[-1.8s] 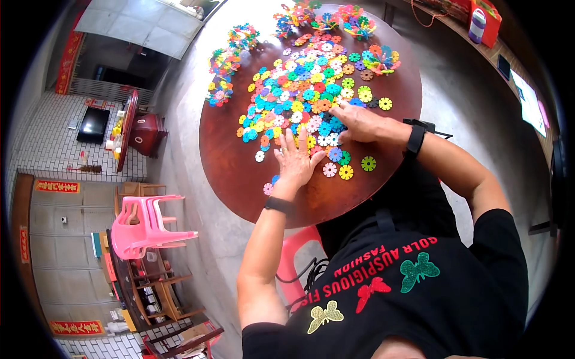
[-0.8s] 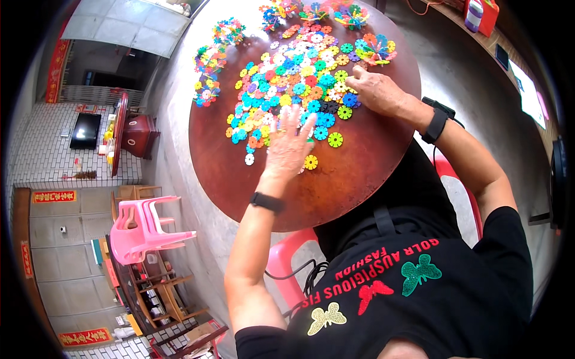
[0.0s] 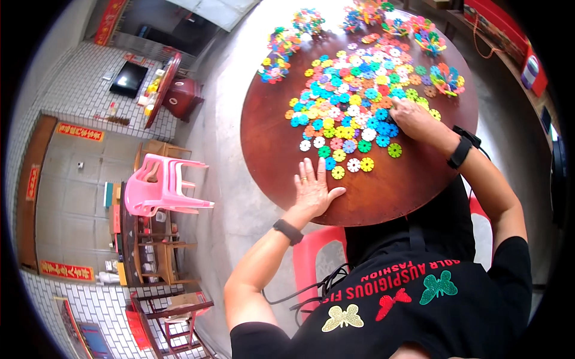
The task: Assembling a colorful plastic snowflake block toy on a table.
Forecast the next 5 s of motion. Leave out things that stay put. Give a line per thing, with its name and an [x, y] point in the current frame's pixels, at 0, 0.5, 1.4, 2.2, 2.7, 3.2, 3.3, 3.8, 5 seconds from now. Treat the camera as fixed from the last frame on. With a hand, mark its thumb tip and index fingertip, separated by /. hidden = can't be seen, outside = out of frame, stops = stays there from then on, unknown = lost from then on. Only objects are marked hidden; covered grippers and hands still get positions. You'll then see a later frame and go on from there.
black snowflake disc: hidden hidden hidden [349, 146] [354, 147] [359, 151] [358, 151] [366, 154] [370, 157]
blue snowflake disc: hidden hidden hidden [399, 124] [399, 124] [401, 136] [403, 134] [377, 152] [377, 160]
left hand: [342, 191]/[318, 159] [361, 154]/[331, 129] [370, 155]/[374, 139] [349, 143]/[351, 143] [350, 149]/[354, 142] [358, 153]/[360, 145] [359, 153]/[361, 146] [364, 152]/[368, 149] [370, 156]/[370, 153]
right hand: [398, 118]/[400, 117] [397, 122]/[399, 121] [396, 113]/[393, 109] [413, 110]/[412, 107] [408, 126]/[403, 118] [406, 142]/[403, 131] [407, 140]/[405, 130] [384, 155]/[384, 148] [384, 163]/[387, 158]

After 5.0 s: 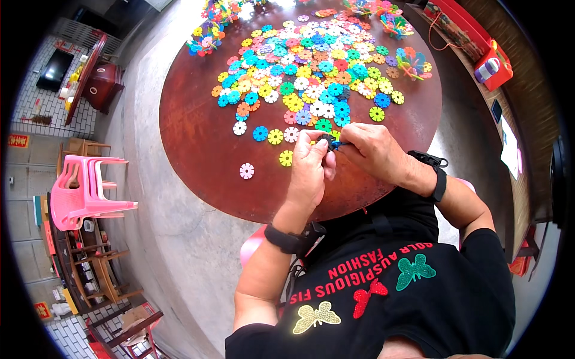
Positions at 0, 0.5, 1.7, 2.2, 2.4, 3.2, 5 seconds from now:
black snowflake disc: [325, 140] [324, 138] [303, 129] hidden hidden hidden hidden
blue snowflake disc: [335, 144] [332, 141] [303, 142] [317, 148] [323, 148] [319, 146] [329, 151]
lime green snowflake disc: [335, 136] hidden [351, 138] [336, 139] stops
left hand: [325, 140]/[325, 136] [321, 138]/[324, 135] [293, 125]/[299, 129] [307, 127]/[311, 140] [313, 131]/[319, 140] [306, 130]/[320, 141] [315, 133]/[328, 145]
right hand: [345, 148]/[349, 142] [343, 146]/[346, 138] [353, 145]/[353, 129] [346, 143]/[348, 135] [345, 144]/[350, 137] stops

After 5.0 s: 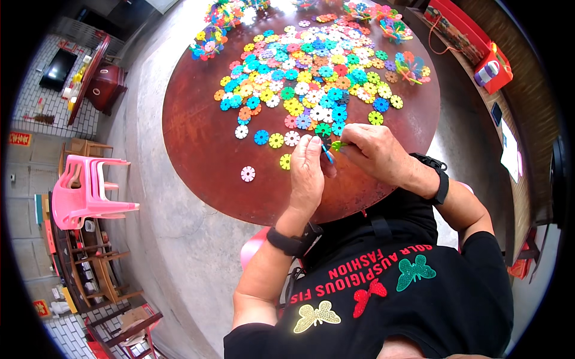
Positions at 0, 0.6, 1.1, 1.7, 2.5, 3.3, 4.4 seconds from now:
black snowflake disc: hidden hidden hidden hidden [301, 132] [317, 128] [322, 136]
blue snowflake disc: [328, 154] [331, 155] [335, 159] [319, 148] hidden [309, 137] [317, 147]
lime green snowflake disc: [338, 145] [336, 146] [336, 150] [327, 143] [313, 147] [317, 136] [327, 145]
white snowflake disc: hidden hidden hidden [328, 115] [328, 115] [335, 119] [337, 140]
left hand: [315, 137]/[327, 149] [319, 138]/[330, 150] [323, 141]/[335, 154] [305, 132]/[318, 134] [301, 131]/[308, 132] [323, 138]/[316, 129] [338, 150]/[326, 123]
right hand: [346, 149]/[350, 144] [344, 151]/[351, 143] [343, 156]/[350, 149] [348, 121]/[340, 111] [364, 128]/[363, 115] [334, 119]/[334, 112] [343, 141]/[350, 135]

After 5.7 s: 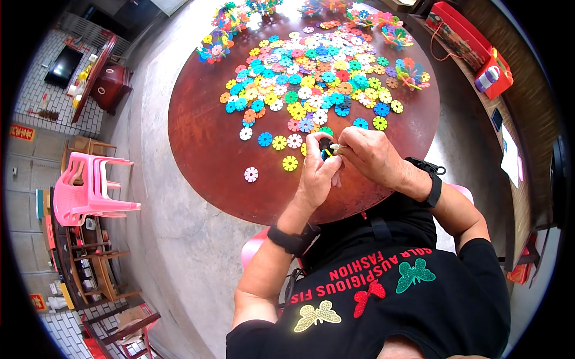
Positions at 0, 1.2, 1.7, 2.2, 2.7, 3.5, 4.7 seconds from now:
black snowflake disc: [325, 144] [311, 130] [316, 134] [307, 135] [319, 135] [310, 131] [330, 140]
blue snowflake disc: [324, 154] [302, 140] [307, 143] [298, 142] [308, 141] [302, 137] [319, 146]
lime green snowflake disc: [329, 153] [311, 139] [315, 143] [307, 142] [316, 143] [310, 140] [326, 154]
white snowflake disc: [335, 147] [317, 137] [325, 146] [315, 144] [324, 147] [315, 142] [335, 152]
pale pink snowflake disc: hidden hidden hidden hidden [343, 132] hidden [345, 145]
left hand: [337, 157]/[331, 140] [320, 140]/[309, 121] [320, 147]/[317, 124] [312, 145]/[305, 122] [321, 148]/[319, 124] [316, 138]/[308, 121] [343, 156]/[332, 130]
right hand: [343, 150]/[349, 145] [349, 107]/[349, 101] [368, 124]/[367, 119] [327, 117]/[315, 110] [349, 132]/[356, 127] [322, 100]/[330, 94] [349, 150]/[358, 144]

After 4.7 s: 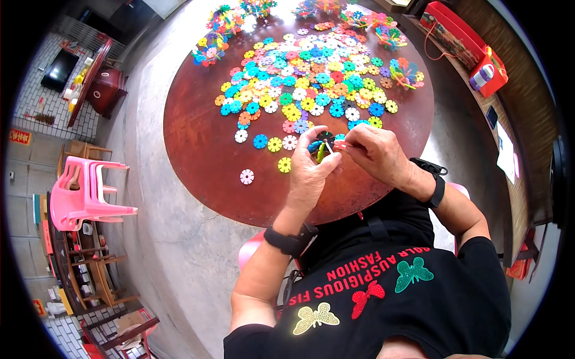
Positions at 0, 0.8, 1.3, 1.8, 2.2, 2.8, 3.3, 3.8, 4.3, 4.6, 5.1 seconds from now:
black snowflake disc: [325, 139] [332, 145] [331, 142] [306, 146] [336, 138] [336, 137] [336, 137] [257, 126] [239, 130] [244, 126] [251, 127]
blue snowflake disc: [314, 145] [327, 148] hidden hidden hidden hidden hidden hidden hidden hidden hidden
lime green snowflake disc: [321, 153] [332, 152] hidden hidden hidden hidden hidden [254, 135] [236, 138] [241, 135] hidden
white snowflake disc: [330, 150] hidden hidden [314, 155] [339, 146] [338, 145] [337, 144] [260, 132] [241, 133] [245, 129] [253, 130]
left hand: [338, 155]/[327, 129] [346, 152]/[337, 137] [343, 147]/[335, 135] [309, 142]/[311, 135] [334, 129]/[336, 125] [376, 127]/[378, 121] [332, 126]/[336, 120] [248, 119]/[253, 113] [227, 123]/[232, 118] [232, 121]/[236, 116] [243, 122]/[243, 118]
right hand: [345, 149]/[353, 143] [348, 145]/[353, 143] [343, 144]/[349, 142] [390, 130]/[390, 117] [392, 145]/[390, 123] [383, 126]/[380, 108] [383, 115]/[379, 104] [435, 104]/[436, 102] [436, 109]/[438, 107] [428, 100]/[429, 90] [334, 68]/[327, 68]

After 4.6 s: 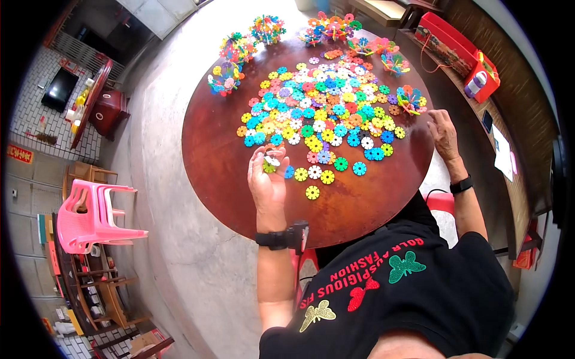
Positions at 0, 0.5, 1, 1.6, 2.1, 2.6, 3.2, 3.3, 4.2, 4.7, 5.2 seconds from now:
black snowflake disc: [270, 158] [279, 160] [275, 160] [266, 167] [270, 167] [278, 174] [276, 168] [279, 169] [279, 170] [290, 174] hidden
blue snowflake disc: hidden hidden [266, 156] [254, 166] [259, 164] [268, 170] [266, 168] [268, 168] [269, 170] [279, 169] hidden
lime green snowflake disc: [269, 167] hidden hidden hidden hidden [267, 178] [266, 175] [268, 176] [268, 177] [276, 177] hidden
white snowflake disc: [272, 162] [281, 163] [273, 168] [258, 176] [266, 175] [272, 183] [271, 180] [273, 180] [273, 183] [281, 184] hidden
pale pink snowflake disc: hidden hidden hidden [267, 176] [274, 174] [279, 184] [279, 180] [282, 181] [282, 184] [289, 186] hidden
orange snowflake disc: hidden hidden hidden [300, 167] [294, 177] [293, 188] [289, 168] [291, 164] [294, 164] [296, 169] [306, 164]
left hand: [260, 154]/[262, 149] [273, 157]/[270, 151] [264, 161]/[262, 155] [246, 169]/[253, 159] [251, 166]/[258, 155] [251, 167]/[262, 162] [253, 164]/[260, 164] [256, 165]/[263, 165] [258, 163]/[264, 166] [268, 163]/[274, 169] [276, 161]/[280, 168]
right hand: [430, 122]/[430, 113] [348, 99]/[341, 99] [339, 99]/[338, 93] [304, 171]/[304, 166] [301, 180]/[302, 175] [299, 189]/[302, 184] [299, 169]/[300, 164] [300, 168]/[301, 163] [300, 167]/[304, 163] [304, 173]/[306, 166] [307, 174]/[308, 170]

